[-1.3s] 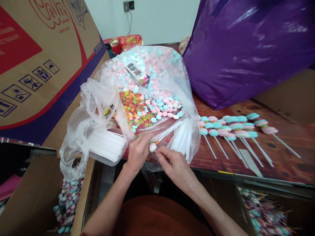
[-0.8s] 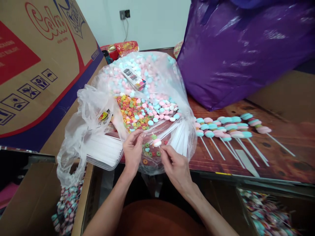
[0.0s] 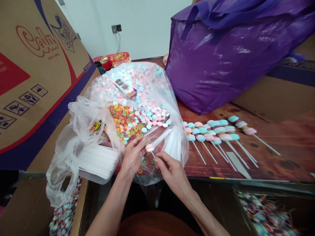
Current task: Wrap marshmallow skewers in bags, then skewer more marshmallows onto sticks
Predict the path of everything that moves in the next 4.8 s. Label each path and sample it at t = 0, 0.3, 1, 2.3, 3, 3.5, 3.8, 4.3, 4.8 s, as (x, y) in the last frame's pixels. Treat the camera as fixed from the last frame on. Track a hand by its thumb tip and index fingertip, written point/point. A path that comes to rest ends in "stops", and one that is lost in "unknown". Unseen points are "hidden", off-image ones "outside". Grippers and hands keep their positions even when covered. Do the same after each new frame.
white skewer stick with pink marshmallow: (150, 149) (154, 149) (160, 144) (157, 146) (155, 148) (154, 146) (159, 143) stops
green ring candy: (147, 143) (152, 145) (157, 140) (155, 142) (152, 143) (156, 141) stops
blue and white marshmallow: hidden hidden (147, 126) (147, 130) (148, 135) (153, 141) (156, 137) stops
left hand: (148, 139)/(146, 138) (155, 141)/(154, 142) (146, 129)/(148, 125) (148, 133)/(148, 127) (147, 138)/(149, 131) (149, 143)/(156, 136) (139, 131)/(145, 127) (140, 128)/(144, 125) (145, 134)/(146, 133)
right hand: (156, 158)/(155, 164) (157, 156)/(156, 162) (162, 151)/(159, 155) (160, 152)/(157, 155) (158, 152)/(156, 158) (157, 148)/(155, 153) (162, 148)/(160, 152) stops

